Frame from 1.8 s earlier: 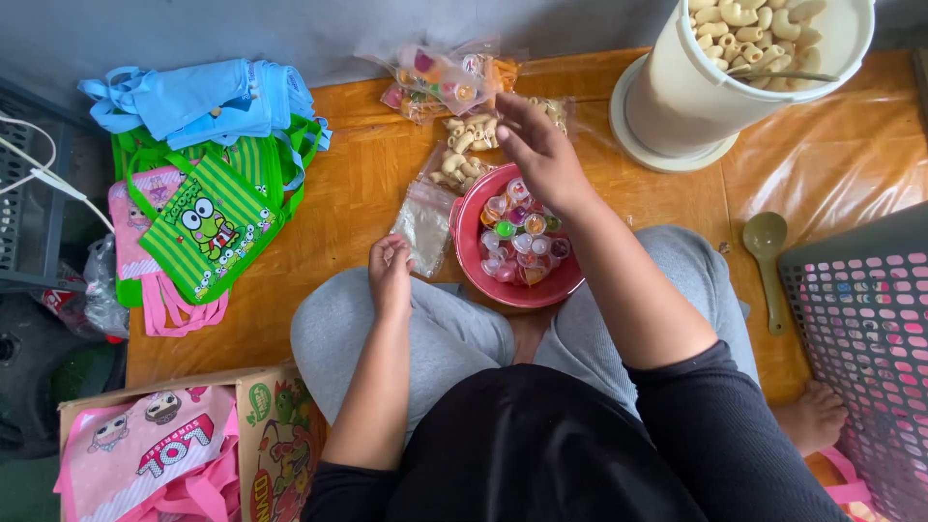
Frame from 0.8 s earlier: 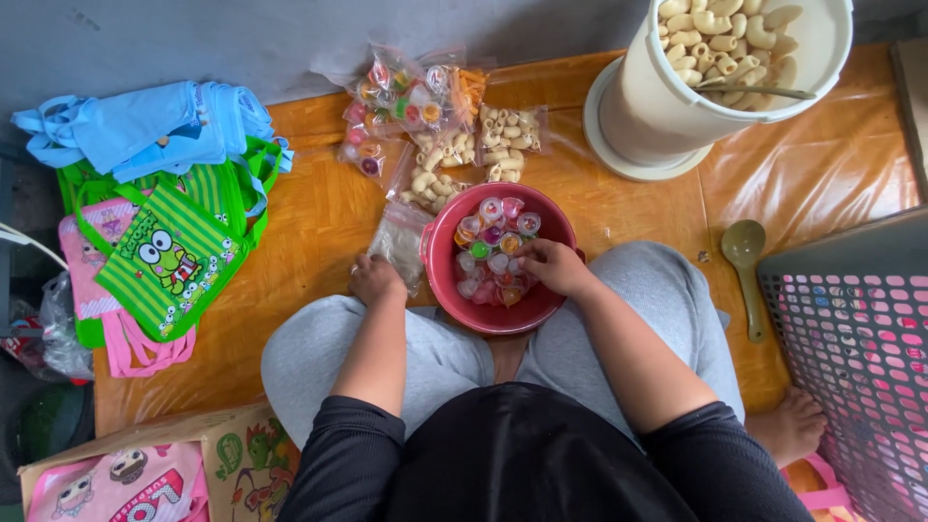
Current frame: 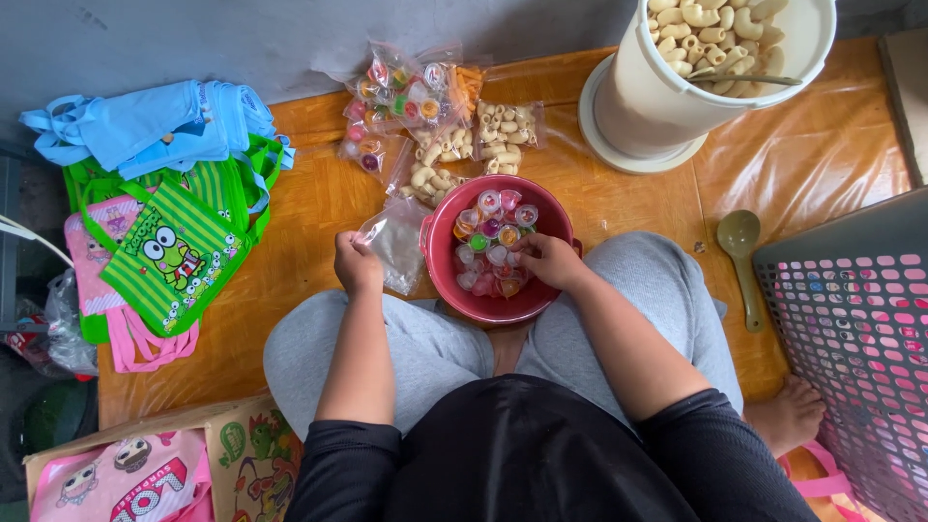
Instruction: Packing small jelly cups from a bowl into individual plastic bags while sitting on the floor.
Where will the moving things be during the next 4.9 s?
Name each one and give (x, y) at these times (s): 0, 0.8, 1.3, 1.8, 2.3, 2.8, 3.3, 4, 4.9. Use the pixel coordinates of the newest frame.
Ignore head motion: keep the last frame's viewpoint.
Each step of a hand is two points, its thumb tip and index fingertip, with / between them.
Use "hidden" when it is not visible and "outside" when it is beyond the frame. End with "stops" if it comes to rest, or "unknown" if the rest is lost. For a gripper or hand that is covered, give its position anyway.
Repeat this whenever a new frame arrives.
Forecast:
clear zip bag: (392, 238) (450, 281) (448, 288) (450, 279) (459, 281) (464, 291) (461, 297) (413, 268) (422, 269)
left hand: (356, 244)/(358, 240) (416, 301)/(405, 276) (422, 295)/(412, 306) (429, 306)/(409, 283) (416, 294)/(421, 287) (400, 299)/(415, 272) (479, 336)/(473, 274) (436, 284)/(400, 240) (443, 284)/(423, 249)
right hand: (518, 258)/(513, 253) (472, 297)/(474, 279) (477, 291)/(480, 269) (487, 292)/(494, 272) (495, 275)/(495, 266) (495, 292)/(490, 283) (489, 295)/(474, 275) (464, 285)/(458, 281) (472, 276)/(471, 263)

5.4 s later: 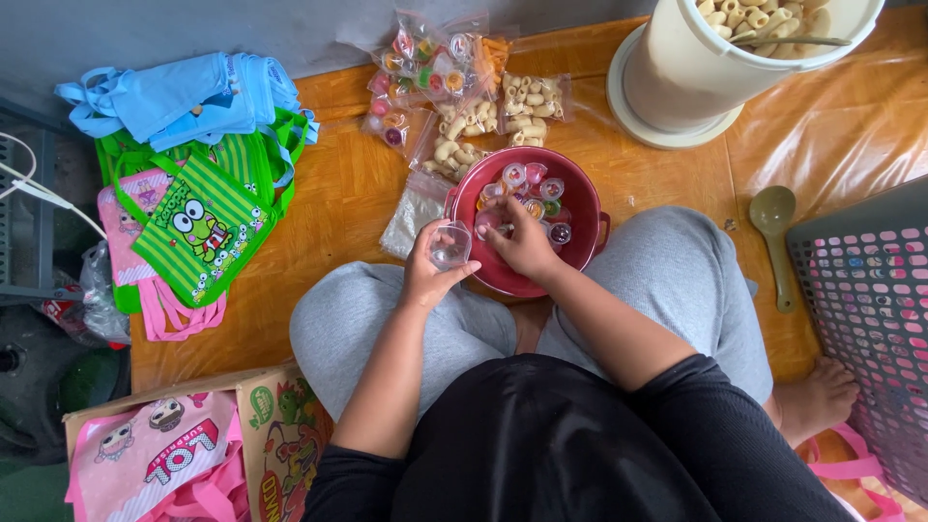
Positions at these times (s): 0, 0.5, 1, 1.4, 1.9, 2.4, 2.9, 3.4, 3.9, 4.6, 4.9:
clear zip bag: (448, 246) (447, 245) (448, 246) (450, 246) (449, 245) (437, 244) (441, 245) (457, 257) (479, 275) stops
green jelly cup: (500, 218) (500, 218) (500, 218) (500, 218) (500, 218) (500, 218) (501, 228) (445, 263) (491, 301) stops
left hand: (478, 267)/(445, 222) (475, 260)/(446, 223) (477, 265)/(449, 224) (479, 268)/(451, 227) (473, 262)/(450, 229) (456, 251)/(430, 218) (464, 260)/(437, 223) (467, 273)/(445, 239) (470, 287)/(460, 263) (463, 257)/(460, 249) (470, 262)/(467, 255)
right hand: (480, 230)/(483, 205) (512, 237)/(513, 232) (509, 269)/(514, 257) (496, 229)/(495, 214) (536, 212)/(527, 202) (534, 237)/(535, 225) (500, 241)/(508, 224) (458, 275)/(456, 251) (490, 253)/(491, 269) (502, 268)/(502, 257) (503, 268)/(503, 256)

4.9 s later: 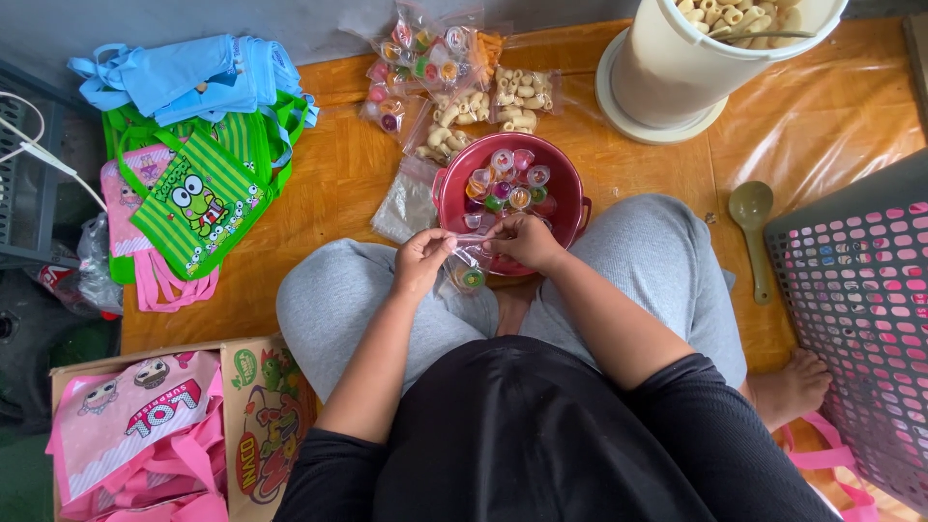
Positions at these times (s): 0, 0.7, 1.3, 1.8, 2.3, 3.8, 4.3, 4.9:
clear zip bag: (468, 258) (472, 267) (459, 253) (477, 255) (382, 97) stops
clear zip bag: hidden hidden hidden hidden hidden (452, 238) (461, 244) (476, 242)
green jelly cup: (471, 277) (476, 279) (453, 265) (467, 261) (368, 64) hidden hidden hidden
left hand: (455, 238)/(453, 232) (461, 244)/(461, 240) (427, 224)/(428, 220) (380, 210)/(380, 209) (409, 232)/(392, 226) (428, 246)/(410, 236) (448, 240)/(432, 247) (394, 220)/(449, 215)
right hand: (487, 245)/(488, 235) (469, 247)/(468, 241) (481, 239)/(489, 236) (446, 207)/(450, 223) (495, 237)/(489, 228) (486, 248)/(478, 206) (485, 234)/(490, 242) (495, 243)/(495, 230)

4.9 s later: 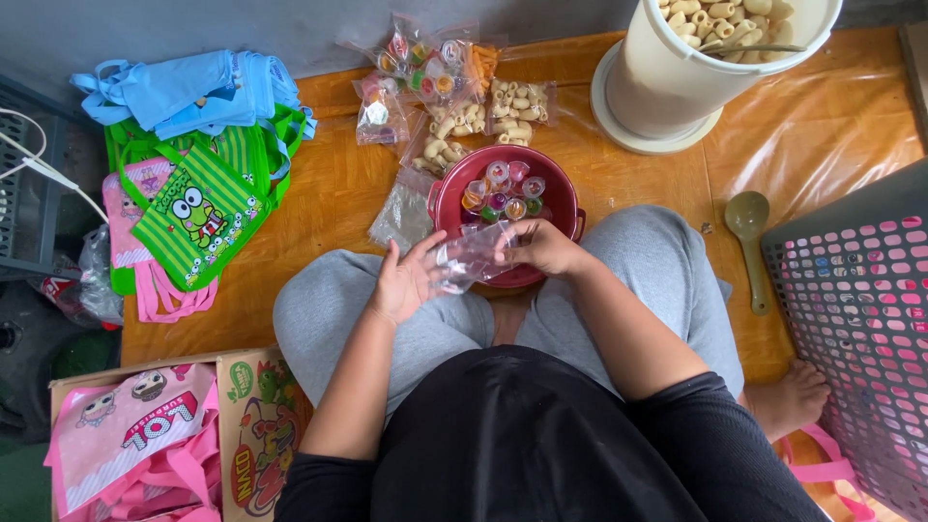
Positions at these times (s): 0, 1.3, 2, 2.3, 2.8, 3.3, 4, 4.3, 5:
clear zip bag: (471, 257) (434, 240) (449, 242) (445, 236) (441, 242) (445, 247) (441, 258) (446, 258) (445, 269)
purple jelly cup: hidden hidden hidden hidden (536, 237) (522, 229) (498, 214) (485, 206) (447, 279)
left hand: (390, 236)/(445, 229) (463, 263)/(428, 210) (469, 261)/(451, 219) (456, 247)/(438, 210) (453, 249)/(443, 210) (464, 263)/(457, 224) (450, 256)/(447, 220) (459, 263)/(457, 223) (446, 267)/(452, 228)
right hand: (490, 258)/(490, 245) (502, 250)/(491, 239) (468, 229)/(468, 226) (493, 232)/(494, 229) (484, 269)/(488, 255) (466, 223)/(452, 206) (518, 268)/(515, 253) (477, 217)/(479, 190) (503, 242)/(510, 208)

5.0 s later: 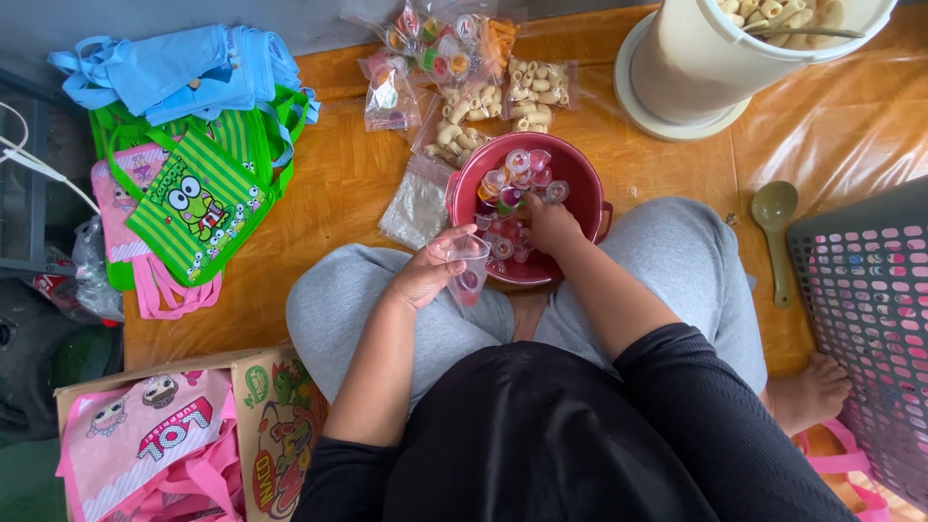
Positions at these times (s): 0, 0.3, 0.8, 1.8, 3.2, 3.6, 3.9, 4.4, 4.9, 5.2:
clear zip bag: (467, 270) (467, 275) (467, 281) (482, 259) (477, 257) (472, 259) (475, 262) (478, 263) (469, 254) (457, 249)
orange jelly cup: hidden hidden (498, 214) (476, 271) (490, 264) (483, 266) (480, 265) (476, 264) (471, 263) (460, 255)
left hand: (469, 268)/(472, 226) (458, 267)/(472, 227) (451, 273)/(479, 237) (496, 297)/(488, 267) (468, 249)/(462, 236) (455, 241)/(455, 235) (473, 251)/(468, 246) (476, 252)/(472, 250) (451, 235)/(451, 234) (421, 229)/(422, 227)
right hand: (519, 234)/(526, 199) (523, 238)/(528, 210) (507, 195)/(504, 177) (499, 264)/(500, 248) (503, 259)/(502, 247) (500, 258)/(501, 230) (484, 255)/(483, 245) (482, 257)/(483, 252) (485, 248)/(488, 246) (491, 246)/(496, 240)

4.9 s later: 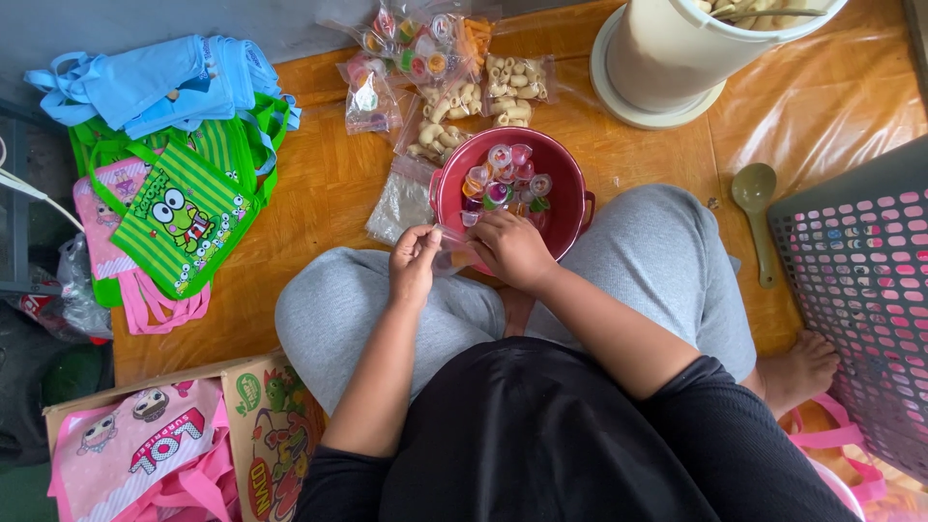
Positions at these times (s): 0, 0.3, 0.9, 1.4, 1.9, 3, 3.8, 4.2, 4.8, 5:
clear zip bag: (455, 249) (443, 243) (446, 238) (446, 241) (450, 245) (453, 245) (447, 246) (488, 276) (365, 51) (365, 51)
left hand: (437, 231)/(437, 230) (407, 227)/(407, 225) (418, 229)/(418, 224) (425, 232)/(425, 228) (437, 239)/(435, 234) (452, 241)/(451, 238) (421, 230)/(428, 232) (375, 218)/(381, 215) (400, 232)/(381, 216) (393, 231)/(382, 217)
right hand: (471, 243)/(474, 241) (478, 240)/(482, 235) (480, 237)/(477, 222) (478, 239)/(483, 235) (466, 245)/(470, 240) (474, 245)/(476, 236) (476, 238)/(482, 234) (477, 257)/(485, 270) (515, 208)/(506, 201) (528, 209)/(525, 204)

